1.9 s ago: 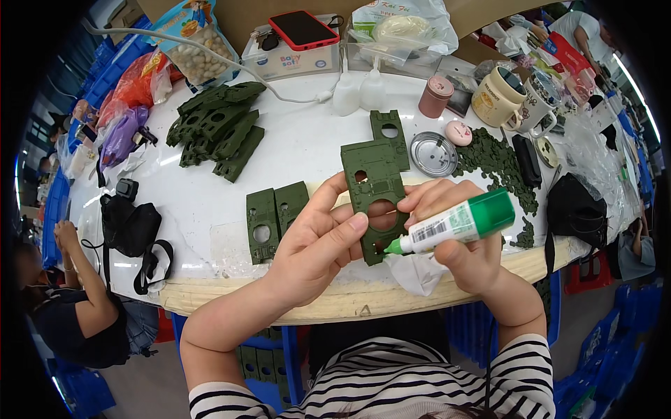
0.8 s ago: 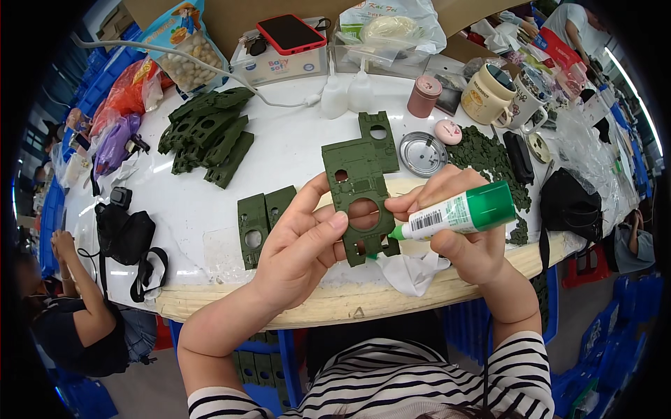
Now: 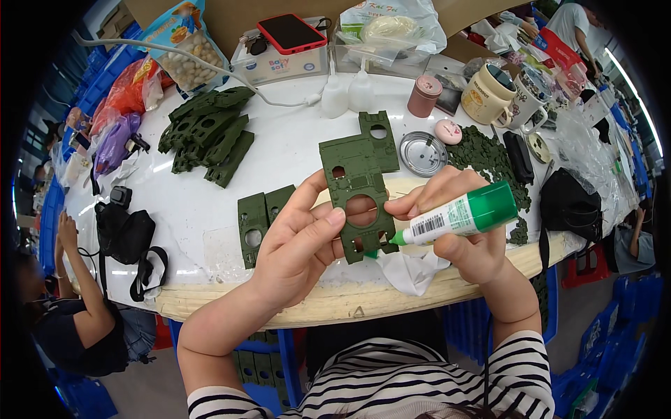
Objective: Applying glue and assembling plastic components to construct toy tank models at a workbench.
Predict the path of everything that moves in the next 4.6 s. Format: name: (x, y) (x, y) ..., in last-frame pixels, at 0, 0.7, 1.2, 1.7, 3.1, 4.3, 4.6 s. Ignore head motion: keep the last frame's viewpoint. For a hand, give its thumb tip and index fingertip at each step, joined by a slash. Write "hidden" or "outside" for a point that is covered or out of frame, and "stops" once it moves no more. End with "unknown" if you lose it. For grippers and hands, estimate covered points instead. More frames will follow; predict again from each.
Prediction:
white and green glue bottle: (457, 217) (467, 197) (484, 176) (481, 178) (481, 176) (470, 232) (463, 236)
green plastic tank hull: (358, 196) (356, 196) (198, 211) (219, 241) (228, 241) stops
green plastic tank hull: hidden hidden hidden hidden (220, 103) (362, 200) (355, 206)
left hand: (338, 207)/(346, 168) (334, 206)/(346, 169) (182, 218)/(189, 193) (211, 235)/(207, 227) (217, 117)/(196, 94) (354, 264)/(345, 164) (369, 266)/(346, 171)
right hand: (425, 250)/(425, 219) (470, 218)/(436, 195) (490, 184)/(463, 155) (486, 186)/(457, 158) (491, 176)/(459, 168) (468, 278)/(437, 224) (457, 281)/(432, 229)

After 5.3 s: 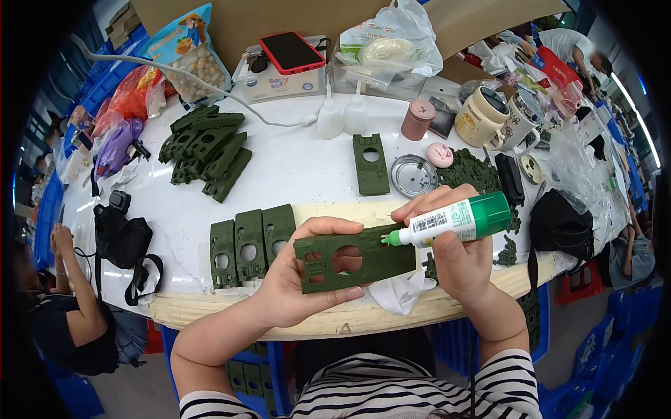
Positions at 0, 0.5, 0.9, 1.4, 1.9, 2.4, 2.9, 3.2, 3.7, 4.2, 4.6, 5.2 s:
white and green glue bottle: (449, 222) (447, 223) (446, 223) (447, 223) (447, 224) (448, 225) (445, 227) (445, 228) (455, 224) (458, 236) (436, 237) (431, 239)
green plastic tank hull: (356, 258) (356, 256) (356, 256) (356, 255) (356, 255) (354, 254) (354, 254) (354, 254) (349, 252) (364, 270) (376, 286) (376, 286)
right hand: (430, 243)/(428, 215) (428, 240)/(426, 213) (427, 239)/(428, 214) (425, 239)/(428, 212) (425, 240)/(428, 213) (428, 246)/(427, 217) (422, 246)/(422, 219) (422, 247)/(423, 219) (459, 244)/(432, 215) (457, 267)/(434, 220) (417, 265)/(409, 224) (409, 268)/(405, 225)

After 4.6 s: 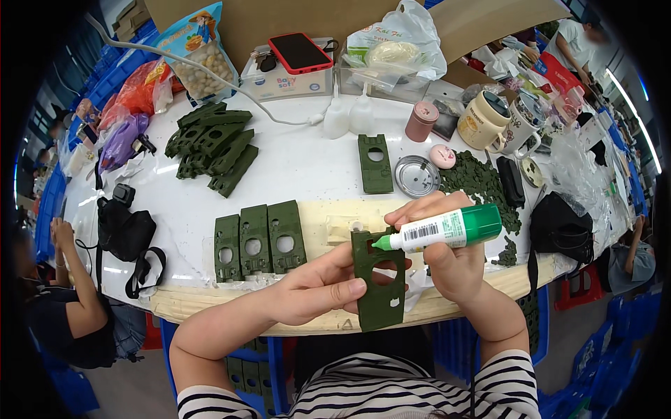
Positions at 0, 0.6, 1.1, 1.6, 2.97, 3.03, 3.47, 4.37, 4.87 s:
white and green glue bottle: (439, 230) (434, 233) (434, 233) (436, 237) (458, 222) stops
right hand: (421, 258)/(413, 219) (413, 260)/(409, 220) (414, 259)/(409, 221) (411, 267)/(408, 227) (446, 245)/(435, 208) (451, 239)/(439, 204) (442, 234)/(435, 202) (430, 237)/(429, 209) (437, 239)/(434, 210)

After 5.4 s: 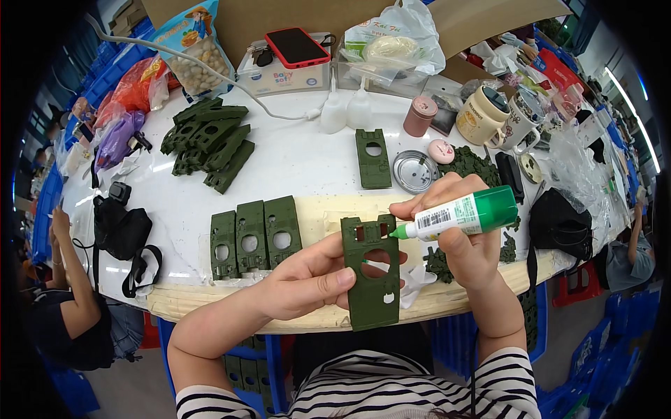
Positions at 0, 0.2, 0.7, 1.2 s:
white and green glue bottle: (456, 215) (455, 215) (460, 209) (484, 182)
right hand: (434, 237)/(434, 209) (432, 238)/(432, 210) (460, 226)/(434, 201) (496, 190)/(464, 167)

